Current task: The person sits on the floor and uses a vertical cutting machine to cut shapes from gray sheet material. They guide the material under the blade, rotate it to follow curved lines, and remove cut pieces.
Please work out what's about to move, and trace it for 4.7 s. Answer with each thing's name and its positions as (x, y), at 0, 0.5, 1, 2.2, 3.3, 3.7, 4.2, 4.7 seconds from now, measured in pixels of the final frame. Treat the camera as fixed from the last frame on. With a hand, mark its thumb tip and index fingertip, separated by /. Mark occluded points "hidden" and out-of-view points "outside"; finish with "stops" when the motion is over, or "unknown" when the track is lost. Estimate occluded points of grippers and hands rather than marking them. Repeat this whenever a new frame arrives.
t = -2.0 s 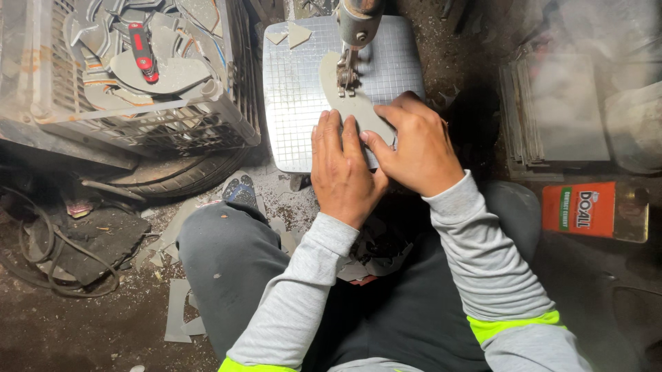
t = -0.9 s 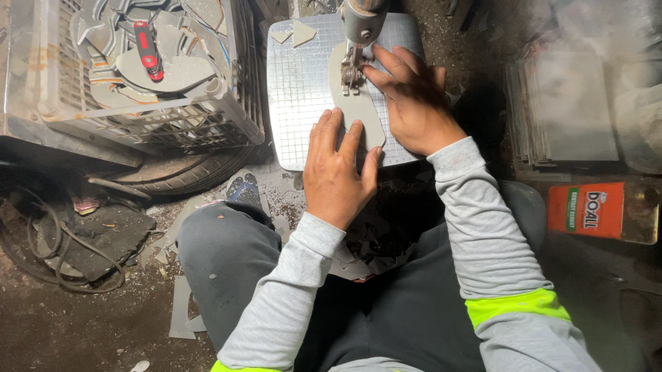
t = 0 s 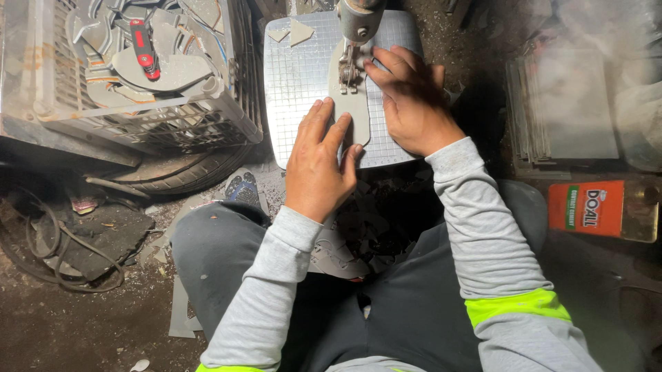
curved gray cut piece: (350, 97) (346, 96) (345, 90) (345, 85) (349, 81) (350, 78) (352, 75) (356, 73)
left hand: (357, 149)/(347, 116) (339, 147)/(337, 112) (323, 137)/(329, 105) (337, 134)/(324, 113) (321, 106)/(319, 100) (321, 98)/(319, 94) (319, 89)/(319, 85) (322, 83)/(322, 79)
right hand: (388, 97)/(367, 69) (379, 98)/(370, 70) (379, 94)/(375, 74) (373, 86)/(390, 82) (374, 89)/(391, 85) (374, 87)/(392, 85) (376, 88)/(397, 90) (376, 88)/(397, 91)

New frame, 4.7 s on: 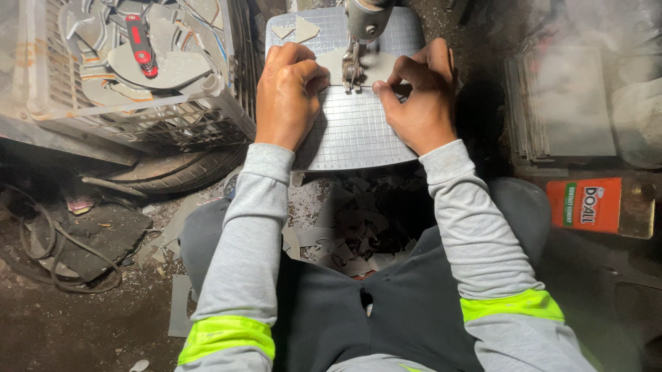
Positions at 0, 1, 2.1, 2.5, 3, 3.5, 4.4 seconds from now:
curved gray cut piece: (357, 68) (394, 210) hidden hidden hidden hidden hidden
rectangular gray sheet: (572, 102) (572, 102) (572, 102) (572, 102) (572, 102) (572, 102) (648, 96)
left hand: (322, 79)/(322, 75) (282, 216)/(270, 215) (336, 215)/(327, 210) (336, 219)/(328, 211) (349, 218)/(341, 210) (344, 220)/(337, 210) (318, 225)/(313, 212)
right hand: (377, 84)/(400, 88) (399, 200)/(405, 199) (360, 201)/(360, 199) (412, 161)/(415, 161) (383, 195)/(388, 196) (460, 150)/(461, 160) outside

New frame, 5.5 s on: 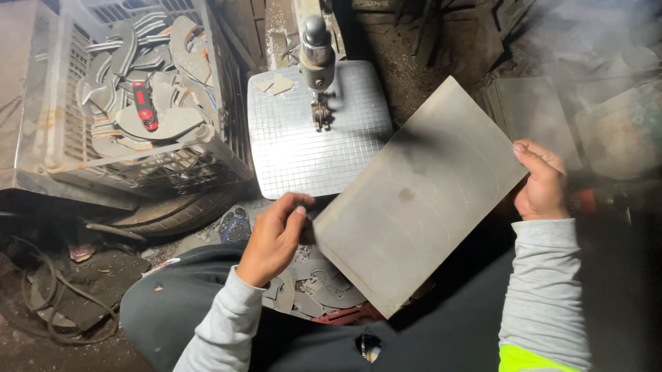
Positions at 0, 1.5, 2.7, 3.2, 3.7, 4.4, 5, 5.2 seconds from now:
rectangular gray sheet: (419, 196) (381, 187) (370, 143) (370, 143) (370, 138) (368, 121) (369, 112) (369, 110)
left hand: (304, 213)/(312, 202) (283, 227)/(281, 202) (296, 197)/(290, 173) (293, 189)/(290, 170) (293, 189)/(289, 168) (303, 184)/(297, 171) (308, 180)/(307, 168) (312, 180)/(311, 167)
right hand: (521, 148)/(510, 145) (456, 168)/(461, 140) (427, 145)/(415, 137) (428, 143)/(416, 133) (427, 136)/(414, 126) (427, 111)/(413, 109) (405, 131)/(401, 112) (404, 125)/(398, 108)

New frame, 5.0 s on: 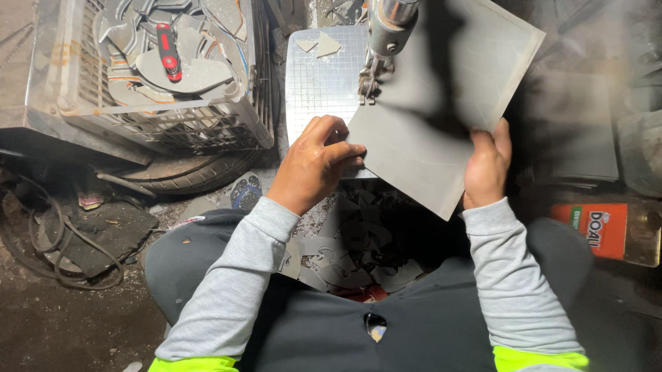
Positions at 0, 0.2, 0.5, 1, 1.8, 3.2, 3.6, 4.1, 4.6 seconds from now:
rectangular gray sheet: (445, 98) (444, 95) (439, 87) (435, 83) (432, 80) (442, 88) (441, 91) (445, 102) (446, 105)
left hand: (359, 162)/(363, 149) (363, 163)/(366, 149) (368, 162)/(370, 148) (372, 159)/(372, 146) (373, 151)/(358, 147) (385, 184)/(367, 159) (419, 218)/(381, 175) (417, 224)/(382, 186) (404, 224)/(375, 187)
right hand: (478, 130)/(478, 106) (478, 123)/(476, 100) (478, 112)/(473, 88) (478, 103)/(470, 80) (479, 94)/(469, 71) (473, 125)/(470, 119) (469, 130)/(468, 122) (467, 143)/(474, 127) (474, 147)/(474, 138)

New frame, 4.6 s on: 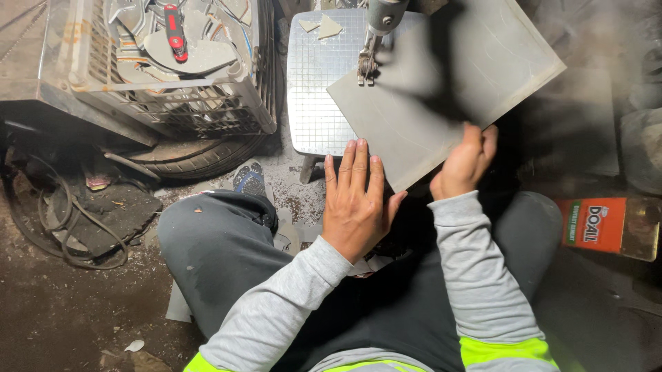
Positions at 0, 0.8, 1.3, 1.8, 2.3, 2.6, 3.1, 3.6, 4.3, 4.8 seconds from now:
left hand: (401, 195)/(374, 157) (376, 191)/(359, 154) (370, 186)/(358, 159) (364, 182)/(357, 160) (355, 178)/(351, 159) (356, 176)/(351, 158) (348, 171)/(348, 152) (342, 164)/(342, 146) (339, 156)/(340, 138) (340, 150)/(340, 134)
right hand: (472, 126)/(472, 118) (500, 130)/(497, 136) (499, 135)/(496, 144) (498, 137)/(493, 145) (497, 142)/(494, 149) (496, 142)/(494, 150) (494, 144)/(492, 151) (489, 145)/(486, 152) (485, 144)/(482, 150) (485, 144)/(481, 148)

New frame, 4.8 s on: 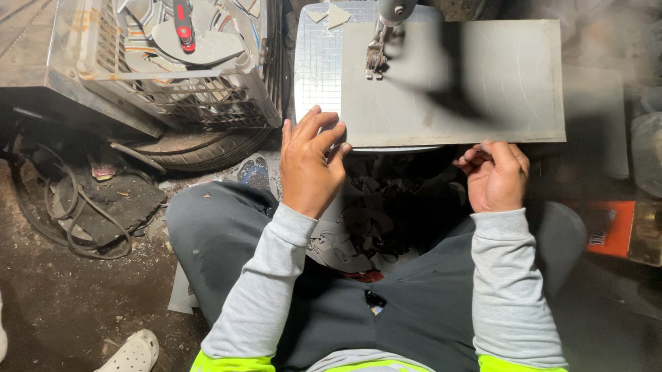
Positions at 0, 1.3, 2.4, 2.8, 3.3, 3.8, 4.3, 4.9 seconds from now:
rectangular gray sheet: (453, 83) (452, 75) (453, 65) (453, 64) (454, 62) (452, 73) (453, 86) (452, 84)
left hand: (343, 147)/(343, 131) (345, 134)/(341, 105) (347, 127)/(341, 110) (349, 124)/(342, 108) (343, 115)/(339, 90) (334, 104)/(333, 89) (339, 122)/(337, 99) (341, 119)/(337, 93)
right hand: (490, 143)/(487, 147) (490, 135)/(485, 141) (551, 110)/(538, 110) (543, 94)/(533, 84) (541, 100)/(531, 88) (530, 131)/(524, 123) (519, 157)/(516, 146) (517, 157)/(515, 147)

